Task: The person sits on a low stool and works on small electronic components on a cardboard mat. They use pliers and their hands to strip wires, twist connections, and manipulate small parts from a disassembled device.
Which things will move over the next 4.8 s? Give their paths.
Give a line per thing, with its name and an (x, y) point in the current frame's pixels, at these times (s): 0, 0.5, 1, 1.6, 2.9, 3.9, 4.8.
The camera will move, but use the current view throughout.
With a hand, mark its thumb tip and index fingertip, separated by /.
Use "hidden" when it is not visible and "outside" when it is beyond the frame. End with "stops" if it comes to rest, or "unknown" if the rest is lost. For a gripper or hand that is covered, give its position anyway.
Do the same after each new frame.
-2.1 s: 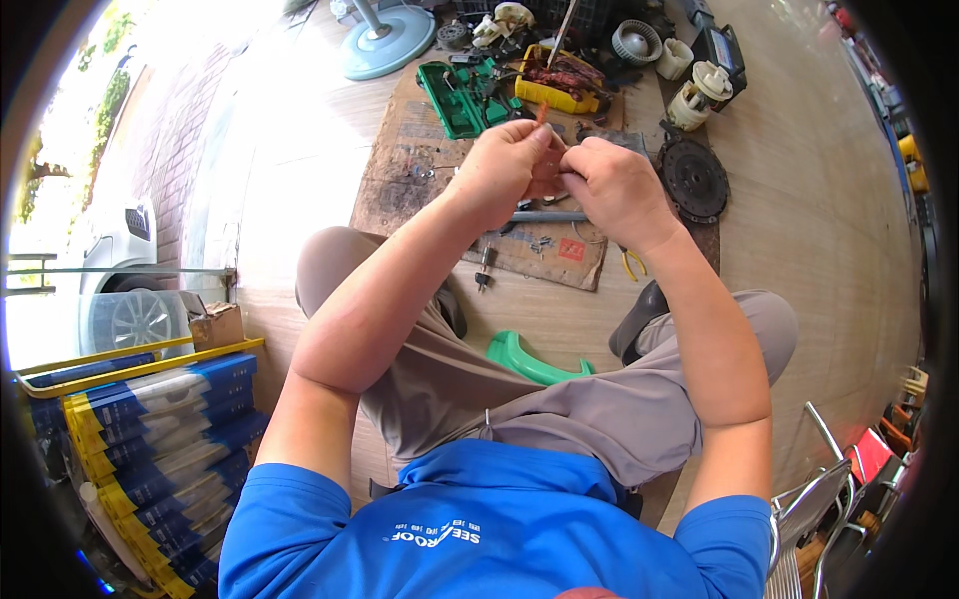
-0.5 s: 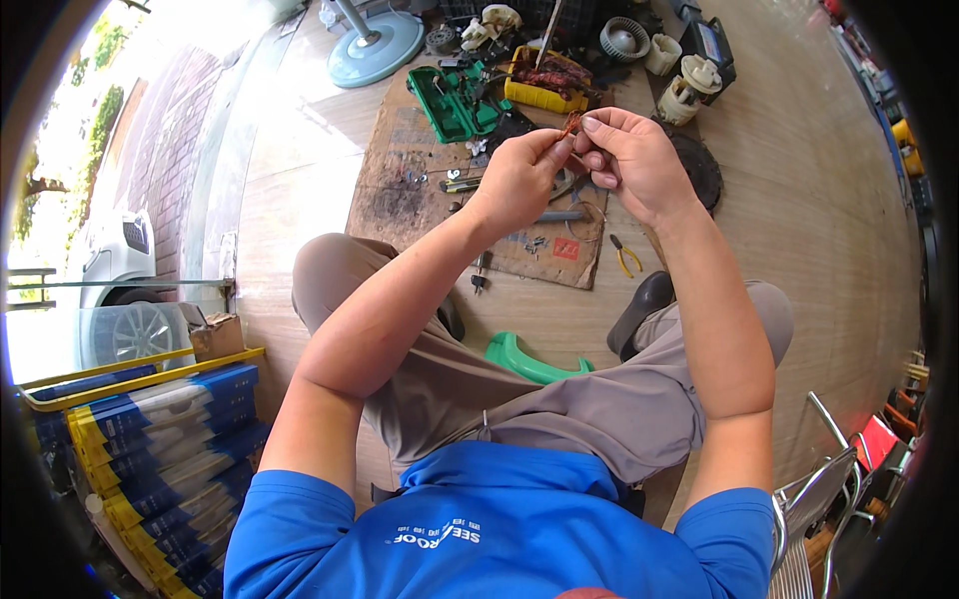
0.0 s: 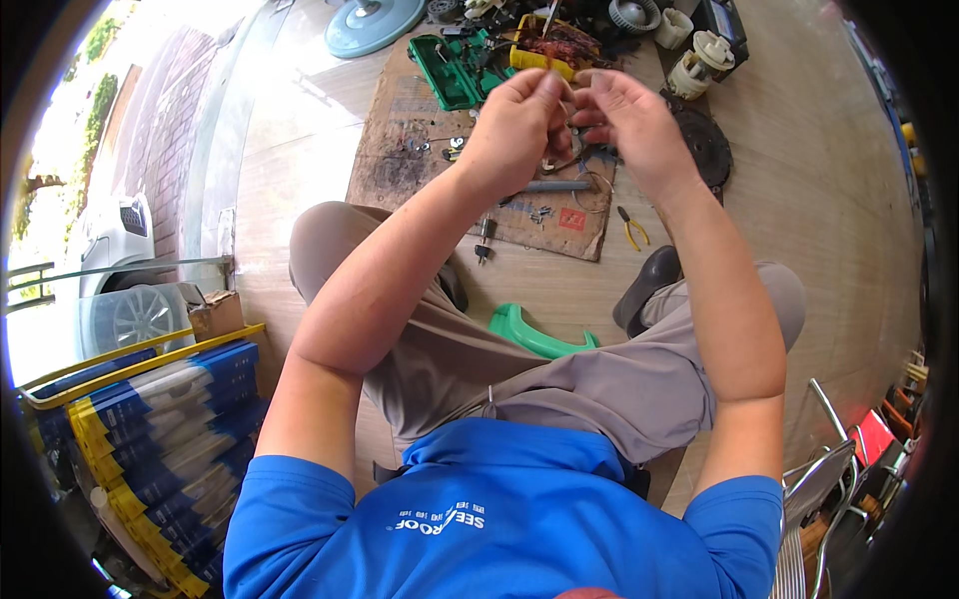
small bundle of copper wire: (550, 72) (458, 39) (512, 64) (555, 93) (584, 102) (585, 109) (489, 41)
left hand: (556, 76)/(570, 96) (467, 40)/(490, 56) (520, 72)/(534, 96) (558, 105)/(564, 128) (586, 113)/(586, 141) (583, 116)/(591, 142) (498, 53)/(516, 57)
right hand: (591, 77)/(571, 89) (520, 143)/(506, 145) (561, 163)/(562, 156) (566, 148)/(565, 142) (600, 86)/(591, 94) (594, 94)/(581, 99) (541, 125)/(529, 144)

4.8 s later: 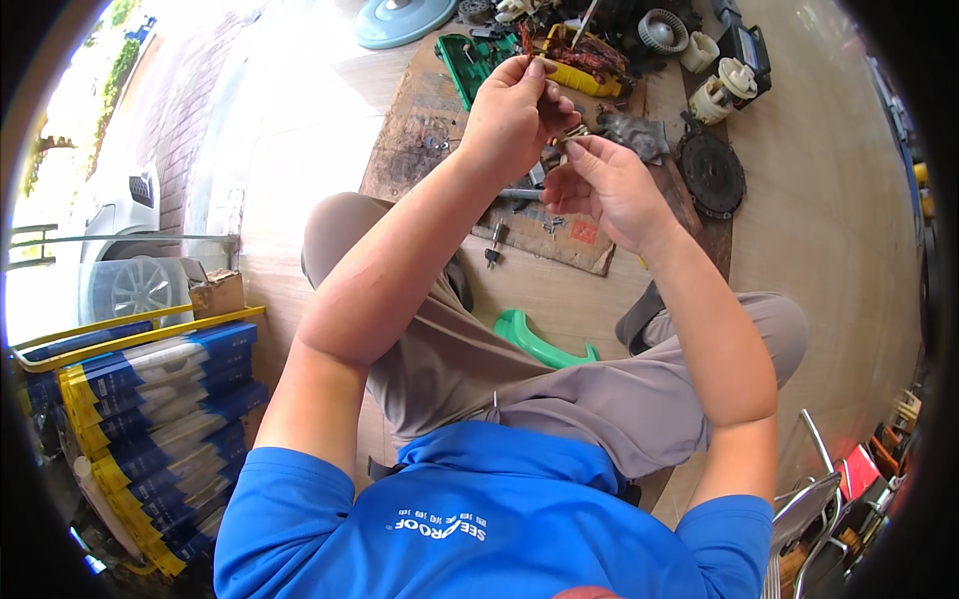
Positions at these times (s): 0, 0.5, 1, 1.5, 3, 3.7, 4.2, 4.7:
small bundle of copper wire: (529, 48) (542, 55) (607, 126) (614, 135) (618, 148) (604, 121) (618, 117) (620, 170)
left hand: (537, 60)/(553, 67) (548, 71)/(560, 81) (598, 135)/(605, 149) (604, 145)/(605, 161) (607, 156)/(598, 157) (592, 137)/(586, 138) (602, 129)/(599, 127) (608, 174)/(608, 172)
right hand: (572, 137)/(557, 154) (588, 161)/(592, 162) (616, 139)/(628, 135) (631, 135)/(622, 121) (646, 145)/(643, 137) (633, 145)/(632, 139) (626, 127)/(621, 132) (635, 133)/(633, 134)

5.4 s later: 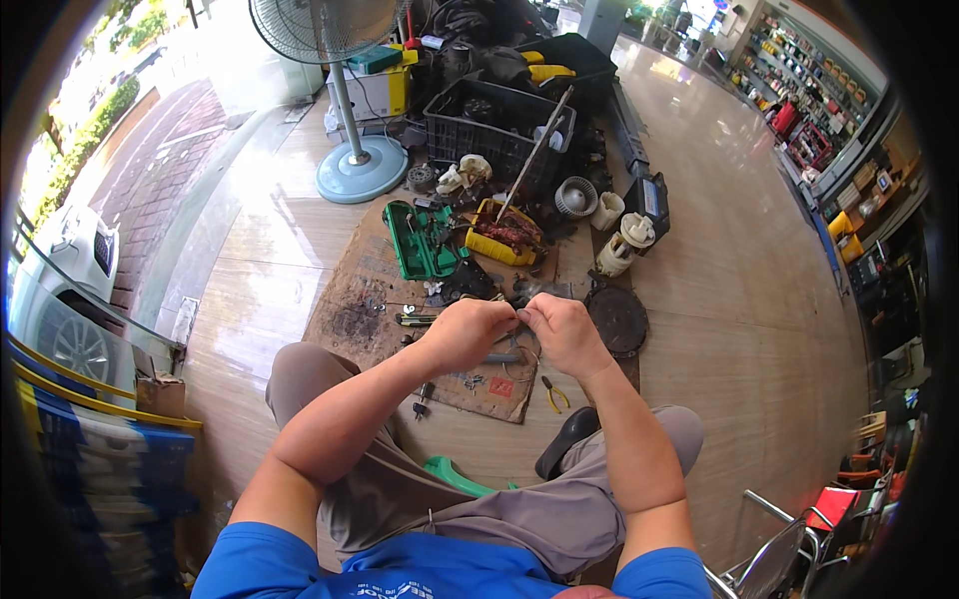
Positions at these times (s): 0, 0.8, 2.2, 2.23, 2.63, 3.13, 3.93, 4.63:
small bundle of copper wire: (518, 314) (517, 315) (511, 317) (516, 325) (508, 281) (522, 296) (499, 284) (466, 259)
left hand: (513, 324)/(505, 324) (511, 327)/(505, 322) (486, 324)/(487, 324) (488, 329)/(490, 330) (494, 296)/(493, 297) (504, 306)/(508, 305) (497, 290)/(509, 294) (479, 270)/(489, 271)
right hand: (522, 311)/(531, 318) (524, 316)/(529, 318) (528, 318)/(527, 312) (533, 312)/(531, 306) (521, 323)/(521, 320) (523, 313)/(521, 316) (500, 320)/(497, 316) (488, 313)/(505, 288)

